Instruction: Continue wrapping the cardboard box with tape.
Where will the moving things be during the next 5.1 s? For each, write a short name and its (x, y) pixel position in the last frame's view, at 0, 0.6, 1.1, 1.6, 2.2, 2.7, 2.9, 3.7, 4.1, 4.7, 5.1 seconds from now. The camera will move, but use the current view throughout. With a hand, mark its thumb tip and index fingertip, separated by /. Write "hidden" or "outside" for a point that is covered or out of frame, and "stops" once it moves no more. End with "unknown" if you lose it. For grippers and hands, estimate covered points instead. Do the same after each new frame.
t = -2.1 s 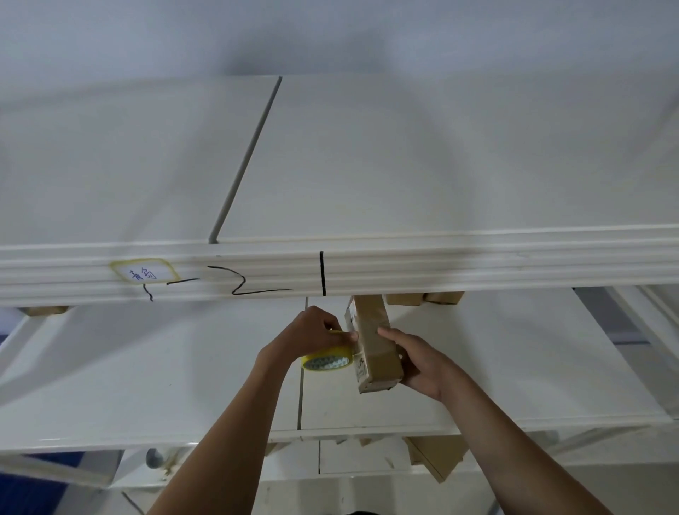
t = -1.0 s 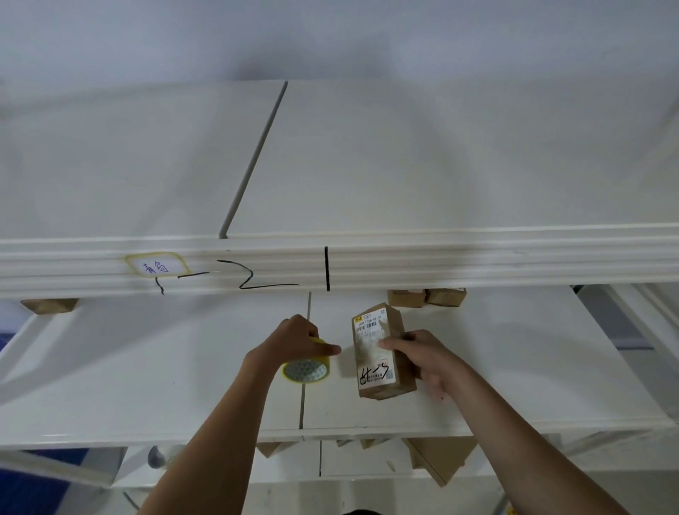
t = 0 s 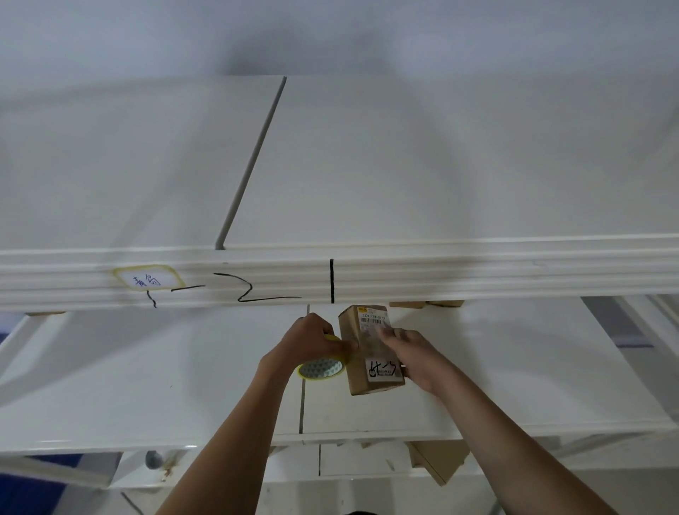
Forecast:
cardboard box with handwritten label: (371, 349) (384, 353) (374, 348) (371, 348) (388, 358) (391, 365) (394, 363) (384, 373) (387, 372) (382, 374) (382, 374)
yellow tape roll: (321, 361) (335, 357) (313, 367) (323, 361) (339, 361) (311, 373) (318, 374) stops
left hand: (355, 345)/(325, 350) (342, 343)/(333, 351) (342, 345)/(321, 355) (357, 339)/(335, 349) (352, 348)/(335, 356) (344, 355)/(316, 358) (348, 355)/(319, 363) (336, 361)/(326, 365) (341, 361)/(332, 360) stops
right hand: (374, 325)/(371, 336) (371, 349)/(382, 347) (372, 341)/(373, 337) (380, 336)/(369, 341) (376, 351)/(380, 350) (386, 357)/(386, 356) (389, 356)/(387, 354) (385, 360)/(385, 363) (384, 359)/(394, 369) (447, 368)/(463, 374) (433, 373)/(447, 378)

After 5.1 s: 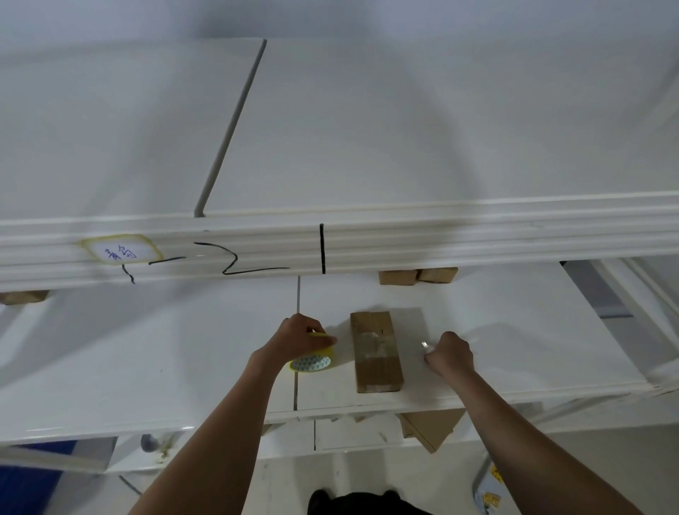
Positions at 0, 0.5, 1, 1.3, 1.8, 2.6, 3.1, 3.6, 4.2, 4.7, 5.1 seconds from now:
yellow tape roll: (312, 354) (312, 354) (311, 354) (310, 354) (310, 354) (310, 354) (311, 354) (311, 354) (310, 358) (312, 365) (312, 370)
small pink box cutter: (429, 353) (364, 315) (357, 341) (353, 343) (354, 347) (355, 344) (354, 347) (358, 350) (364, 340) stops
right hand: (424, 347)/(437, 351) (353, 316)/(362, 310) (350, 336)/(351, 332) (344, 338)/(344, 337) (346, 340)/(345, 344) (345, 339)/(346, 340) (343, 341)/(344, 347) (346, 350)/(347, 349) (368, 329)/(363, 333) stops

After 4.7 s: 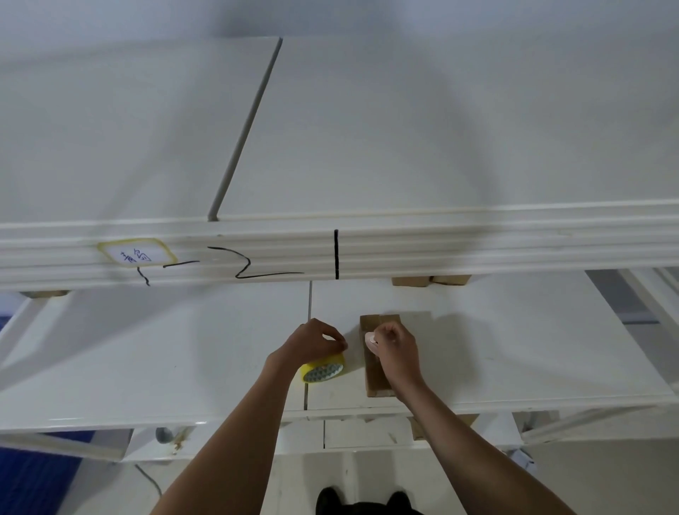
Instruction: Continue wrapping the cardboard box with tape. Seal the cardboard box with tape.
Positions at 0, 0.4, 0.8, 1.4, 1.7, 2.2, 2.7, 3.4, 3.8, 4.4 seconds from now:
yellow tape roll: (323, 365) (323, 371) (322, 371) (308, 362) (329, 350) (342, 352) (337, 366) (275, 394) (239, 443) (241, 449)
small pink box cutter: (371, 342) (371, 340) (370, 337) (384, 326) (431, 343) (430, 322) (433, 336) (436, 357) stops
left hand: (347, 340)/(345, 341) (347, 343)/(344, 343) (344, 341)/(342, 342) (319, 328)/(323, 332) (324, 316)/(337, 323) (339, 324)/(349, 324) (335, 339)/(344, 335) (283, 386)/(285, 360) (249, 416)/(246, 413) (239, 427)/(240, 443)
right hand: (377, 335)/(374, 338) (377, 333)/(375, 336) (376, 333)/(375, 335) (387, 320)/(385, 320) (431, 336)/(435, 335) (422, 319)/(428, 317) (347, 335)/(345, 335) (294, 354)/(288, 361) (251, 389)/(249, 394) (236, 394)/(237, 394)

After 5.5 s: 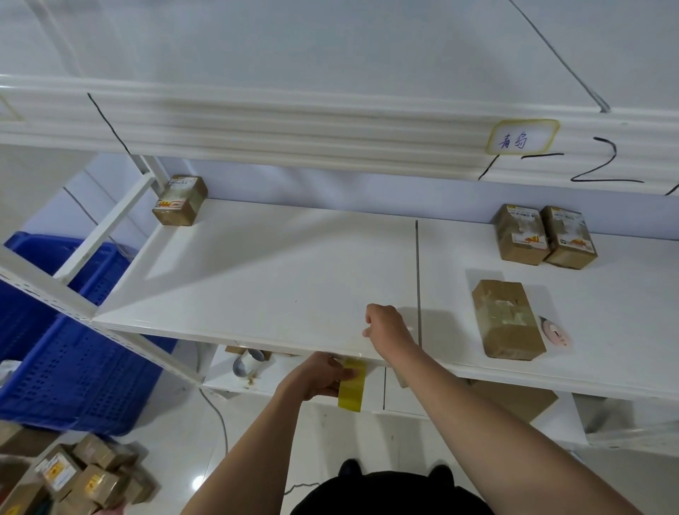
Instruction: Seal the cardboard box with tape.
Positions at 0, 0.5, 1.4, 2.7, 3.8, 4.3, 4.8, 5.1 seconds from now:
left hand: (357, 375)/(350, 375) (350, 340)/(333, 362) (386, 309)/(389, 315) (488, 313)/(481, 319) (477, 331)/(462, 316) (475, 306)/(491, 317) (487, 300)/(487, 312) (496, 291)/(476, 287)
right hand: (375, 329)/(374, 326) (385, 316)/(389, 320) (435, 287)/(433, 293) (511, 311)/(521, 313) (517, 310)/(522, 311) (520, 315)/(521, 315) (521, 314)/(523, 321) (518, 296)/(519, 302)

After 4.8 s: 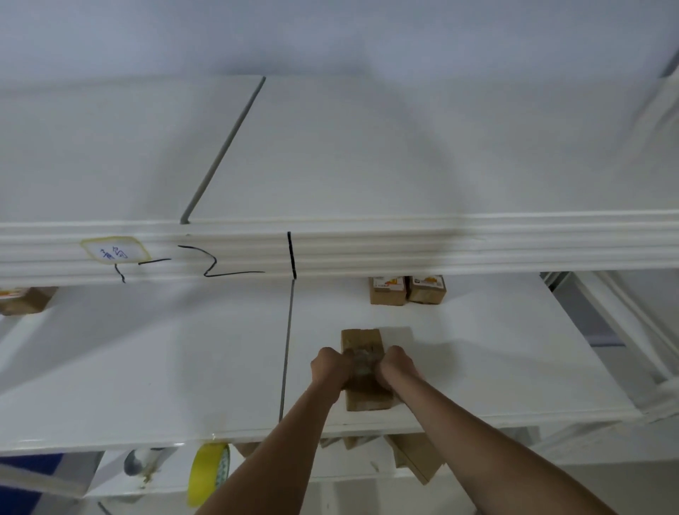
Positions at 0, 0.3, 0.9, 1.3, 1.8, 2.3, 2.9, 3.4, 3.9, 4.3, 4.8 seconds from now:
cardboard box with handwritten label: (366, 368) (351, 362) (341, 349) (333, 334) (341, 340) (340, 353) (357, 344) (345, 333) (358, 335) (353, 339) (347, 337)
left hand: (343, 351)/(344, 364) (339, 343)/(327, 340) (343, 330)/(332, 329) (347, 322)/(332, 321) (341, 329)/(348, 334) (330, 315)/(339, 332) (345, 325)/(357, 336) (347, 349)/(346, 338) (347, 329)/(351, 327) (347, 329)/(348, 333) (318, 320)/(343, 330)
right hand: (381, 359)/(381, 367) (360, 345)/(369, 349) (347, 331)/(362, 326) (367, 309)/(353, 324) (346, 322)/(346, 329) (352, 329)/(351, 335) (370, 304)/(360, 326) (355, 334)/(350, 344) (349, 345)/(369, 339) (352, 320)/(357, 323) (358, 319)/(349, 329)

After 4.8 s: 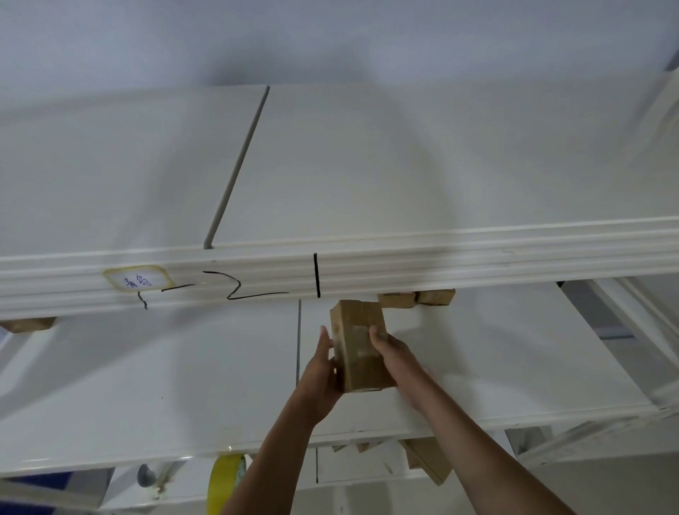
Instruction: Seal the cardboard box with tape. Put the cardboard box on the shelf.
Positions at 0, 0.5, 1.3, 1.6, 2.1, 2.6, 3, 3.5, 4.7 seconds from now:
cardboard box with handwritten label: (362, 345) (357, 347) (353, 347) (340, 352) (313, 347) (281, 344) (165, 429) (53, 437) (3, 370)
left hand: (331, 328)/(356, 336) (343, 325)/(348, 327) (333, 328)/(352, 334) (324, 341)/(325, 330) (293, 347)/(291, 337) (267, 344)/(255, 322) (138, 435)/(131, 414) outside/(13, 428) outside
right hand: (371, 325)/(361, 335) (354, 324)/(356, 338) (348, 326)/(362, 329) (319, 340)/(341, 336) (319, 338)/(317, 325) (292, 338)/(281, 319) (178, 416)/(166, 397) (61, 424)/(67, 410) (12, 354)/(33, 358)

